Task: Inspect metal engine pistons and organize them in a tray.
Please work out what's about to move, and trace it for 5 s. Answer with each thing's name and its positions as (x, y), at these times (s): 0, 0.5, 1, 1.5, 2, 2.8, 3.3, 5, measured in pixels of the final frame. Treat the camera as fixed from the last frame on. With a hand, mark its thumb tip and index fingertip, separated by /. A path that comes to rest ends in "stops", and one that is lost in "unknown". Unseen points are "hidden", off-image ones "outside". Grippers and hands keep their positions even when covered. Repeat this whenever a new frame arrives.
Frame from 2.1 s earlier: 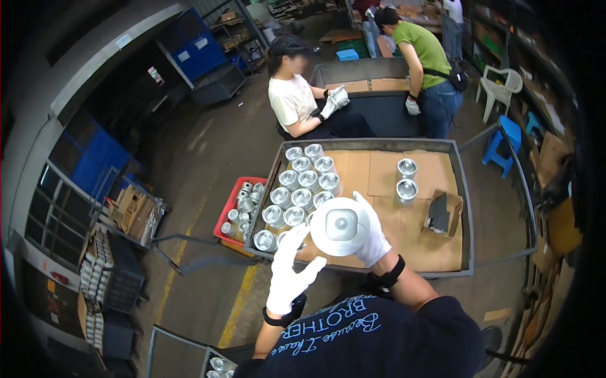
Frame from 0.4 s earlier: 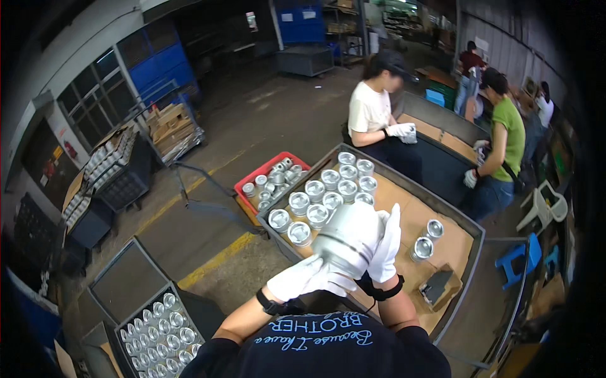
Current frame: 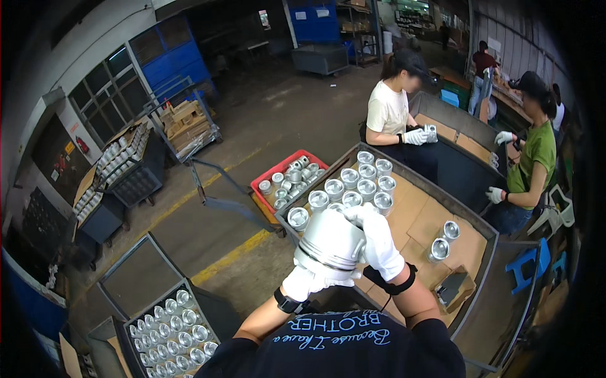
silver metal piston: (330, 246) (333, 240) (330, 244) (355, 245) (344, 243) (322, 237) (318, 234) (349, 264)
left hand: (317, 237)/(350, 239) (281, 245)/(344, 232) (325, 276)/(304, 217) (358, 282)/(337, 229) (312, 234)/(361, 253) (289, 232)/(336, 234) (277, 233)/(326, 232) (355, 263)/(364, 273)
right hand: (362, 216)/(343, 215) (355, 224)/(344, 219) (371, 229)/(360, 216) (376, 228)/(364, 209) (366, 221)/(353, 199) (350, 246)/(357, 224) (334, 253)/(355, 216) (391, 283)/(399, 247)

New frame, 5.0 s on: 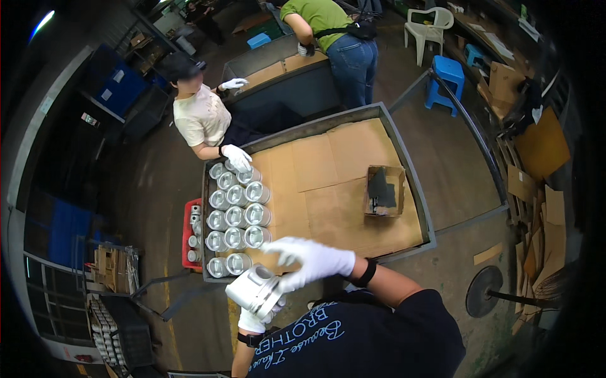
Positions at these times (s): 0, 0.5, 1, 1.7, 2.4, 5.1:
silver metal piston: (254, 290) (234, 325) (224, 325) (205, 298) (191, 312) (195, 331)
black marker pen: hidden hidden hidden (307, 271) (254, 324) (239, 310)
left hand: (258, 286)/(276, 282) (250, 312)/(258, 315) (232, 309)/(243, 311) (210, 288)/(223, 281) (210, 305)/(203, 298) (186, 329)/(182, 314)
right hand: (284, 289)/(267, 250) (374, 210)/(379, 209) (380, 208)/(386, 201) (289, 275)/(284, 270) (243, 334)/(242, 332) (224, 302)/(224, 309)

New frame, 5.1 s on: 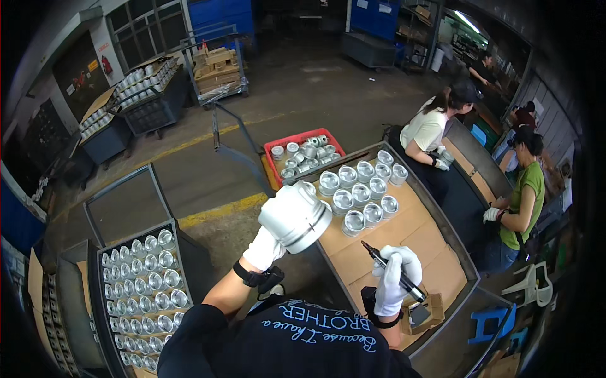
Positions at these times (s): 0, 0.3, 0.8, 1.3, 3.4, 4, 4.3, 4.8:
silver metal piston: (295, 218) (297, 199) (309, 200) (329, 224) (290, 167) (298, 162) stops
black marker pen: (393, 271) (357, 280) (343, 263) (357, 254) hidden hidden hidden hidden
left hand: (291, 206)/(303, 195) (306, 200)/(322, 202) (316, 212)/(322, 210) (338, 232)/(339, 226) (290, 150)/(293, 153) (292, 171)/(289, 171) (287, 179)/(285, 179) (298, 208)/(297, 210)
right hand: (389, 254)/(384, 257) (343, 268)/(352, 267) (332, 248)/(336, 250) (359, 244)/(352, 252) (342, 303)/(341, 301) (307, 290)/(303, 292) (293, 312)/(293, 316) (269, 344)/(266, 351)

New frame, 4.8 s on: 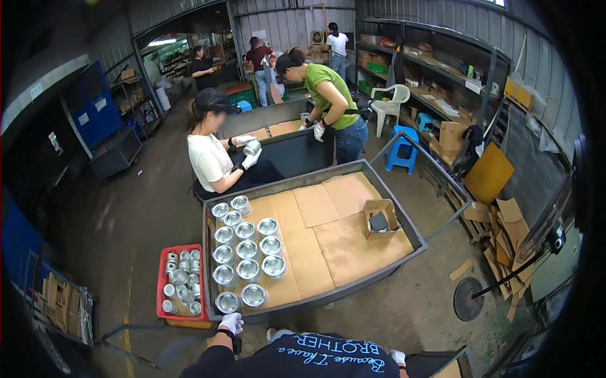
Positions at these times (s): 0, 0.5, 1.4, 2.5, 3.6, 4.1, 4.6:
left hand: (239, 316)/(240, 317) (268, 328)/(266, 326) (308, 276)/(309, 275) (329, 297)/(329, 295) (274, 334)/(277, 335) (271, 318)/(274, 319) (282, 329)/(275, 326)
right hand: (380, 355)/(388, 356) (372, 341)/(373, 342) (387, 293)/(387, 303) (391, 294)/(390, 298) (373, 299)/(376, 300) (375, 280)/(378, 284) (372, 280)/(374, 283)

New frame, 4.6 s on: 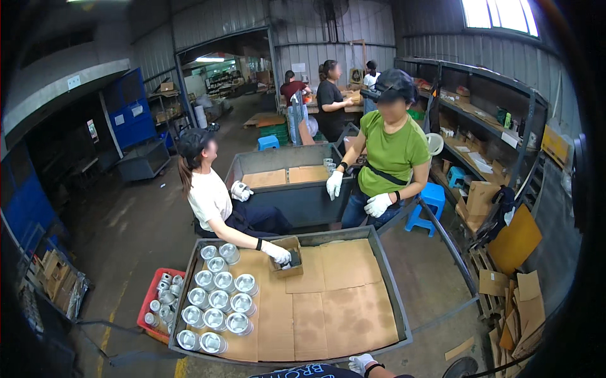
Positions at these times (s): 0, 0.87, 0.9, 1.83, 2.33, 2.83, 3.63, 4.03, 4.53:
silver metal piston: (239, 324) (239, 324) (239, 324) (239, 324) (239, 324) (239, 324) (250, 330) (267, 318) (289, 325)
left hand: (243, 375)/(238, 369) outside outside (217, 362)/(214, 362) outside outside outside (231, 340)/(230, 328) (271, 356)/(264, 333)
right hand: (350, 356)/(350, 360) (355, 360)/(357, 359) (354, 361)/(358, 358) (355, 350)/(353, 355) (364, 357)/(369, 353) (288, 334)/(294, 333) (244, 329)/(253, 329) (286, 294)/(276, 297) (294, 310)/(281, 312)

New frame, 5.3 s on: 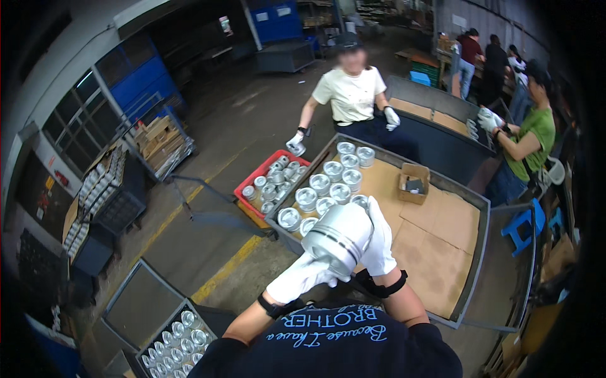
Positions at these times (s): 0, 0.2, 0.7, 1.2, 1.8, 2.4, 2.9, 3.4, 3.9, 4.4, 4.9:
silver metal piston: (339, 239) (302, 239) (293, 256) (341, 241) (314, 242) (314, 246) (311, 231) (308, 234) (283, 255) (280, 256) (282, 239)
left hand: (323, 265)/(332, 244) (293, 255)/(309, 239) (337, 224)/(354, 213) (335, 260)/(343, 248) (315, 233)/(326, 220) (330, 215)/(339, 208) (304, 230)/(318, 224) (310, 247)/(307, 226) (258, 241)/(277, 226) (276, 245)/(269, 236) (294, 234)/(290, 231)
right hand: (374, 202)/(356, 200) (337, 197)/(317, 208) (323, 229)/(313, 236) (374, 208)/(351, 211) (348, 241)/(332, 241) (339, 224)/(327, 230) (307, 260)/(332, 209) (316, 258)/(337, 204) (410, 197)/(411, 192) (392, 235)/(387, 239) (386, 291)/(389, 292)

